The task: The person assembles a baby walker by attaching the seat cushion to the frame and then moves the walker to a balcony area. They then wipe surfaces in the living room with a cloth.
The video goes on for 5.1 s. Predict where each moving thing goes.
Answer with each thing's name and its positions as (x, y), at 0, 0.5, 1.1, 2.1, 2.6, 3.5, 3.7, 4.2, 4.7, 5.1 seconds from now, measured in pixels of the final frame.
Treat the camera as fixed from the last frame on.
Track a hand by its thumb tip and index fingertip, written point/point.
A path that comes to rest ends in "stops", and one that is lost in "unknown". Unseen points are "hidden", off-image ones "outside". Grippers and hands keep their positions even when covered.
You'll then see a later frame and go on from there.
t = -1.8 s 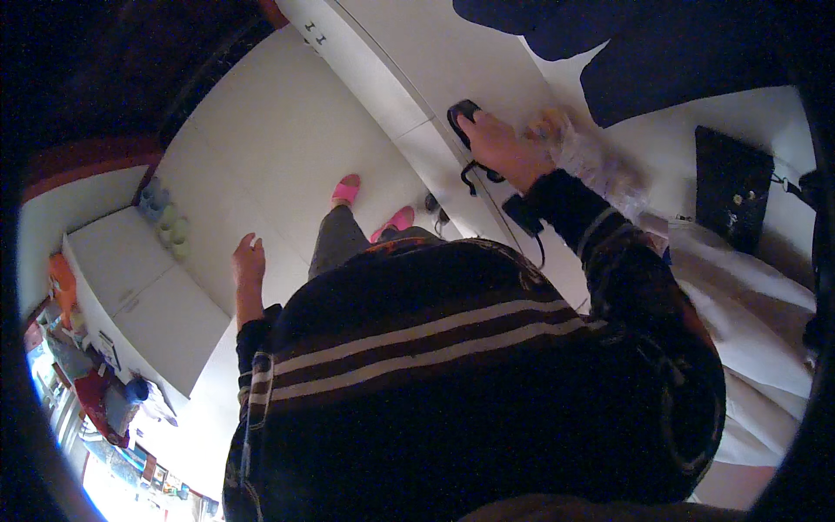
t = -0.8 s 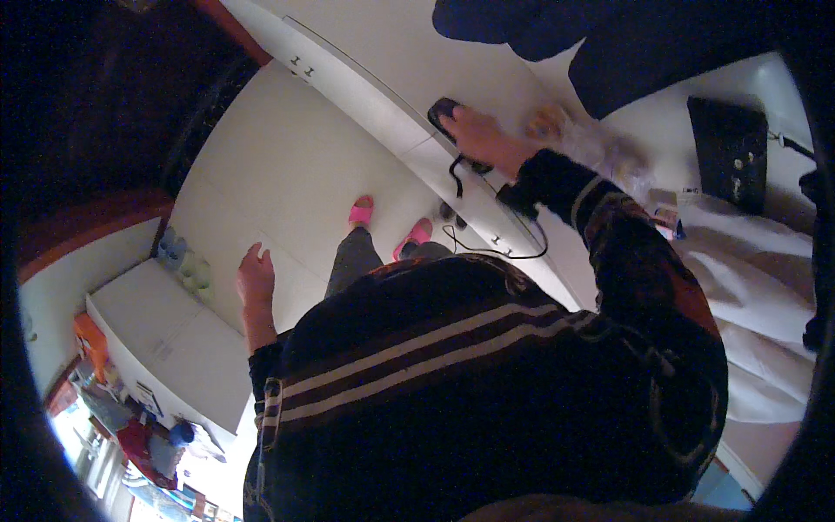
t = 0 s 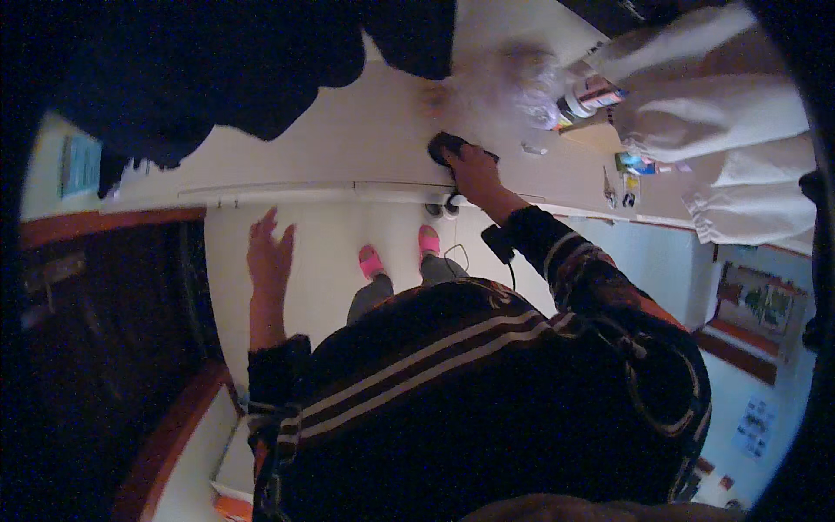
dark gray and yellow cleaning cloth: (453, 151) (489, 161) (442, 88) (495, 184) (500, 141) (549, 177) (525, 212) (592, 298) (585, 205) (597, 171)
clear plastic bag with orange contents: (444, 98) (454, 89) (310, 104) (387, 98) stops
pale purple translucent plastic bag: (524, 86) (524, 86) (524, 86) (555, 113) (504, 93) (553, 120) stops
bunch of keys: (609, 192) (609, 192) (609, 192) (609, 192) (609, 192) (609, 192) (609, 192) (613, 205) (589, 191) (615, 209)
small white wrapper: (534, 147) (534, 147) (534, 147) (534, 147) (534, 147) (534, 147) (534, 147) (534, 147) (541, 161) (547, 171)
left hand: (293, 230)/(276, 209) (447, 103)/(443, 74) (288, 109)/(275, 92) (526, 133)/(510, 88) (473, 95)/(453, 46) (430, 188)/(429, 169) (514, 196)/(515, 176) (596, 204)/(603, 193) (530, 176)/(541, 158) (507, 199)/(497, 188)
right hand: (458, 170)/(446, 152) (480, 176)/(474, 152) (426, 98)/(428, 81) (486, 200)/(478, 185) (484, 152)/(482, 135) (534, 184)/(537, 169) (522, 220)/(520, 207) (592, 308)/(596, 297) (576, 213)/(579, 200) (590, 176)/(592, 168)

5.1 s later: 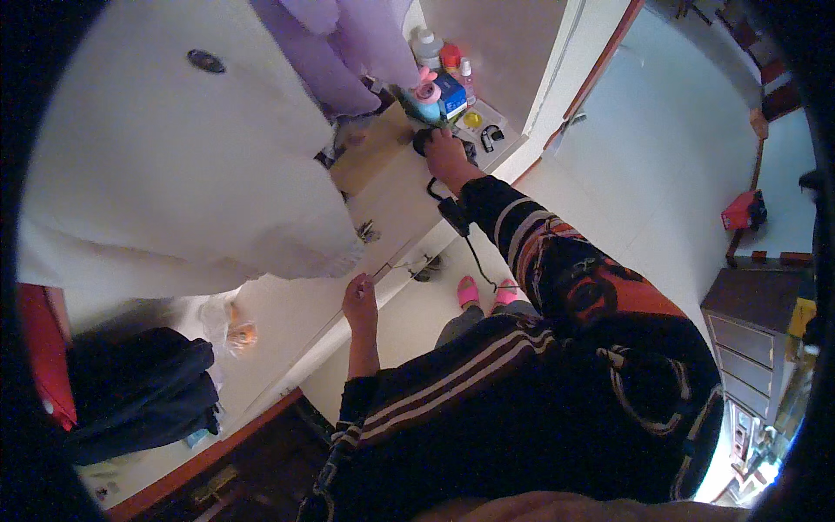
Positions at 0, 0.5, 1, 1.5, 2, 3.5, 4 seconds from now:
dark gray and yellow cleaning cloth: (437, 144) (490, 234) (759, 220) (756, 218) (787, 218) (769, 242) (711, 405)
small white wrapper: (369, 226) (389, 224) (369, 213) (351, 203) (351, 203) (477, 152) (697, 173)
left hand: (369, 278)/(362, 273) (391, 226)/(387, 213) (456, 188)/(445, 161) (578, 195)/(571, 179) (638, 186)/(623, 170) (485, 152)/(476, 145) (700, 163)/(689, 163)
right hand: (434, 157)/(431, 147) (496, 241)/(481, 234) (775, 231)/(769, 209) (771, 226)/(766, 206) (791, 206)/(785, 190) (778, 237)/(768, 229) (716, 409)/(715, 400)

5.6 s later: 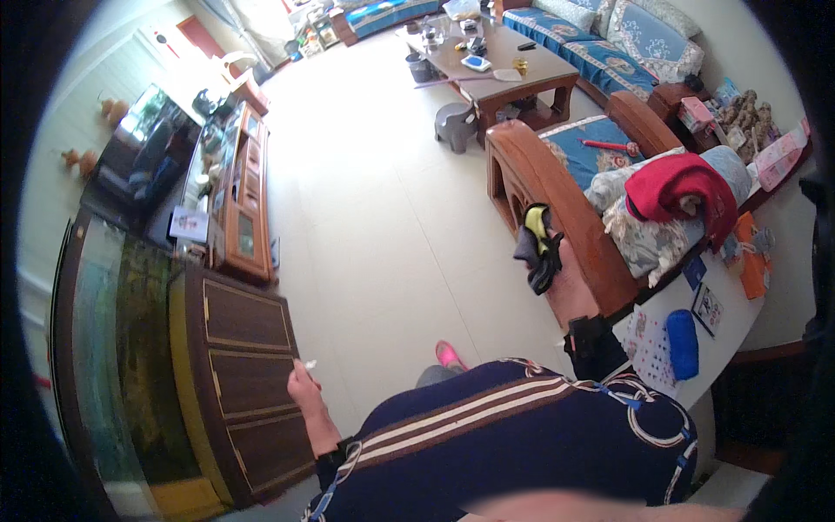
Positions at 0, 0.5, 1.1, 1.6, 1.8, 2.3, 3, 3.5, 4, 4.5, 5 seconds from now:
dark gray and yellow cleaning cloth: (538, 245) (489, 104) (400, 50) (379, 36) (393, 32) (410, 25) (383, 21) (373, 29) (327, 68) (311, 98) (278, 134)
small white wrapper: (309, 365) (290, 176) (311, 84) (301, 73) (322, 46) (361, 26) (400, 37) hidden hidden hidden hidden
left hand: (296, 360)/(311, 369) (289, 191)/(292, 192) (307, 102)/(307, 105) (301, 87)/(299, 90) (322, 60)/(321, 62) (365, 37)/(363, 41) (403, 47)/(402, 50) (389, 74)/(383, 76) (404, 61)/(405, 62) (438, 52)/(442, 55) (431, 80)/(436, 87)
right hand: (565, 238)/(544, 227) (497, 95)/(484, 95) (399, 45)/(397, 45) (377, 31)/(379, 33) (392, 28)/(397, 29) (412, 18)/(419, 21) (388, 17)/(394, 21) (376, 25)/(384, 30) (328, 64)/(334, 70) (307, 96)/(310, 105) (266, 136)/(265, 148)

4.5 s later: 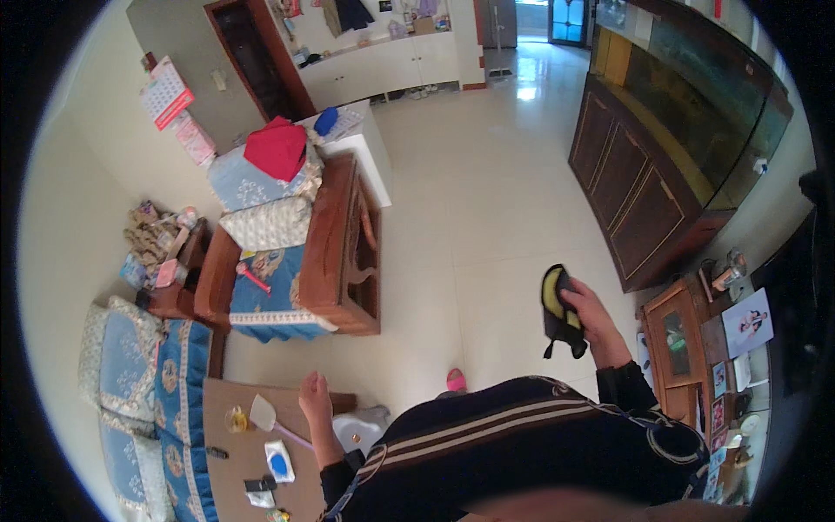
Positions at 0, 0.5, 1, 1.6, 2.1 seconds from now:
dark gray and yellow cleaning cloth: (561, 308) (595, 231) (555, 119) (551, 72) (570, 66)
left hand: (320, 378)/(320, 375) (381, 176)/(381, 174) (397, 106)/(398, 109) (434, 64)/(430, 65) (490, 41)/(486, 40)
right hand: (563, 291)/(557, 280) (604, 210)/(604, 208) (559, 105)/(559, 108) (554, 64)/(555, 67) (574, 60)/(575, 64)

